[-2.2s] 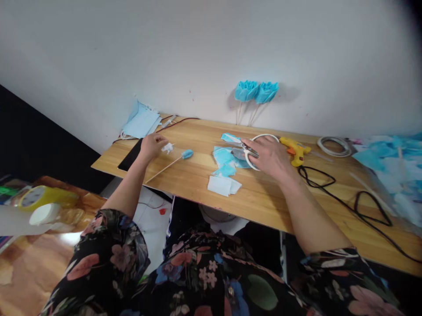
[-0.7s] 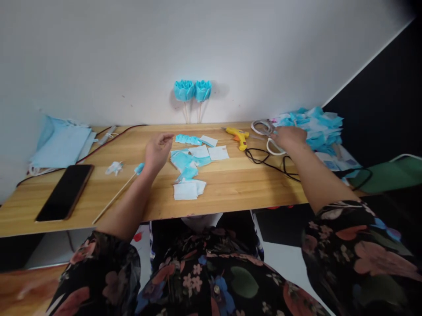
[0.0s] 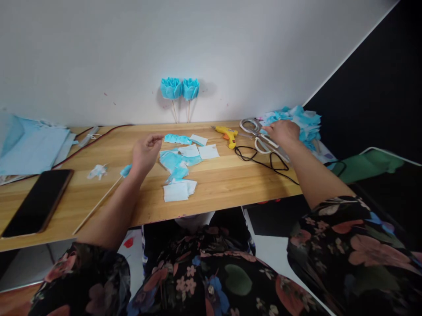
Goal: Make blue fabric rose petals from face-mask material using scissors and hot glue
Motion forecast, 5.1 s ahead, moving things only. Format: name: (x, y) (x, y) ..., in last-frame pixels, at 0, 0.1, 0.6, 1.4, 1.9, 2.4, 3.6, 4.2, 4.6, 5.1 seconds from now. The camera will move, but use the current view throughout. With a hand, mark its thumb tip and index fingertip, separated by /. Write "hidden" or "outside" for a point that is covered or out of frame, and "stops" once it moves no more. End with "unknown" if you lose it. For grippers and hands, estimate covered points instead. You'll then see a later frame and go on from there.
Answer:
yellow hot glue gun: (228, 134) (228, 134) (228, 134) (228, 137) (230, 143) (235, 142) stops
blue and white mask fabric square: (189, 151) (189, 151) (189, 151) (189, 151) (189, 151) (189, 151) (186, 140) (182, 146) (184, 151) (182, 146)
left hand: (160, 140)/(163, 138) (160, 141)/(163, 139) (161, 142)/(164, 139) (161, 142)/(165, 140) (163, 142)/(166, 140) (165, 143)/(169, 144) (179, 146)/(180, 148) (177, 147)/(176, 150) (177, 146)/(172, 146) (172, 139)/(179, 152)
right hand: (265, 127)/(271, 131) (262, 137)/(266, 136) (254, 135)/(255, 131) (237, 141)/(234, 127) (224, 144)/(219, 136) (194, 148)/(189, 141) (191, 138)/(194, 141) (183, 148)/(180, 136) (187, 142)/(186, 142) (189, 143)/(183, 147)

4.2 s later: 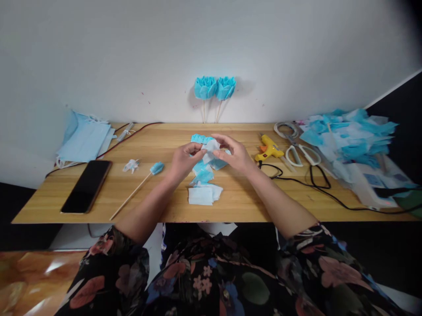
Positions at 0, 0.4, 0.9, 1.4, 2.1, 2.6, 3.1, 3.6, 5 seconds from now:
blue and white mask fabric square: (211, 150) (213, 156) (212, 150) (207, 139) (208, 139) (207, 141) (208, 140) (206, 143) (206, 144)
left hand: (207, 151)/(204, 153) (207, 150)/(201, 149) (204, 143)/(208, 156) (205, 146)/(203, 152) (206, 150)/(205, 145) (206, 155)/(206, 146) stops
right hand: (213, 152)/(210, 139) (218, 146)/(216, 146) (220, 148)/(213, 151) (220, 139)/(214, 149) (213, 148)/(218, 153) stops

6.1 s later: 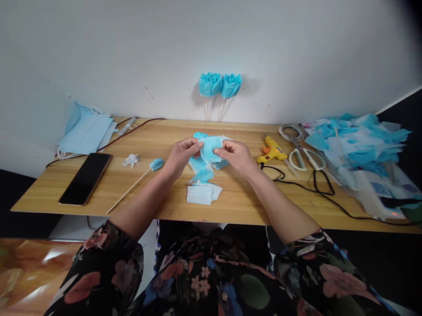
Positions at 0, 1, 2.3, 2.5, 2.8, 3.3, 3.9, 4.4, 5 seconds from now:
blue and white mask fabric square: (211, 148) (209, 147) (201, 144) (205, 148) (207, 150) (206, 149) (215, 154) (213, 154) (212, 153)
left hand: (206, 142)/(200, 151) (203, 142)/(198, 149) (204, 147)/(203, 137) (207, 149)/(205, 138) (208, 151)/(207, 139) (208, 152)/(208, 138) (213, 153)/(218, 149) (211, 145)/(212, 150) (205, 145)/(204, 153)
right hand: (213, 150)/(222, 156) (215, 147)/(219, 150) (223, 142)/(218, 128) (222, 139)/(217, 128) (220, 139)/(214, 133) (223, 140)/(217, 134) (221, 146)/(220, 147) (218, 145)/(218, 147) (223, 138)/(219, 144)

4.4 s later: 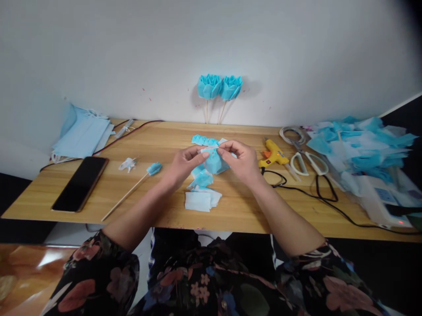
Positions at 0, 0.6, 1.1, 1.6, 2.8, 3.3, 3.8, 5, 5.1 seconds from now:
left hand: (210, 150)/(212, 155) (204, 150)/(203, 158) (206, 150)/(208, 154) (208, 154)/(208, 156) (206, 155)/(204, 160) (204, 152)/(205, 153) (207, 154)/(207, 155) (207, 152)/(206, 150) (209, 154)/(206, 147)

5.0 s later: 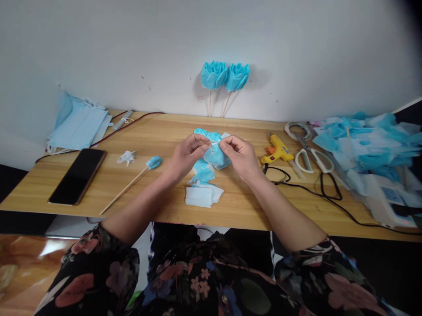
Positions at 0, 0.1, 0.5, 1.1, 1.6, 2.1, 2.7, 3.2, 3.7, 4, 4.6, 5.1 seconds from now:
left hand: (209, 146)/(208, 144) (211, 148)/(209, 141) (208, 148)/(208, 138) (207, 148)/(210, 149) (211, 150)/(209, 154) (208, 148)/(204, 152) (209, 148)/(204, 154) (212, 147)/(209, 155) (213, 150)/(209, 154) (213, 149)/(208, 153) (213, 151)/(209, 152) (208, 141)/(213, 144)

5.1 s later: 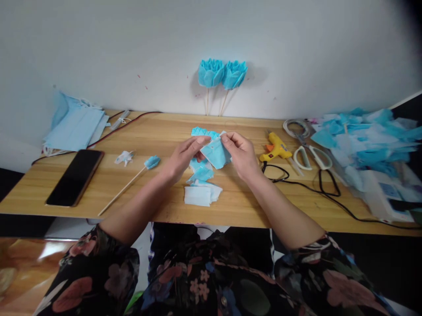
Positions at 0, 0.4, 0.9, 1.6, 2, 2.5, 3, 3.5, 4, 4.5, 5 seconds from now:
blue and white mask fabric square: (214, 152) (215, 150) (214, 148) (210, 144) (211, 144) (214, 149) (213, 149) (212, 143) (208, 143) (204, 143) (208, 149)
left hand: (206, 140)/(211, 143) (211, 153)/(206, 157) (212, 151)/(204, 156) (210, 151)/(202, 141) (209, 152)/(204, 139) (209, 143)/(206, 150) (207, 140)/(201, 157) (197, 136)/(199, 141) (209, 154)/(214, 137) (202, 147)/(206, 134) (210, 151)/(212, 144)
right hand: (221, 135)/(221, 144) (228, 131)/(217, 134) (220, 139)/(218, 131) (225, 134)/(220, 125) (220, 139)/(215, 130) (221, 139)/(218, 142) (222, 136)/(222, 145) (219, 141)/(222, 147) (220, 139)/(211, 144) (222, 139)/(220, 130) (219, 143)/(216, 133)

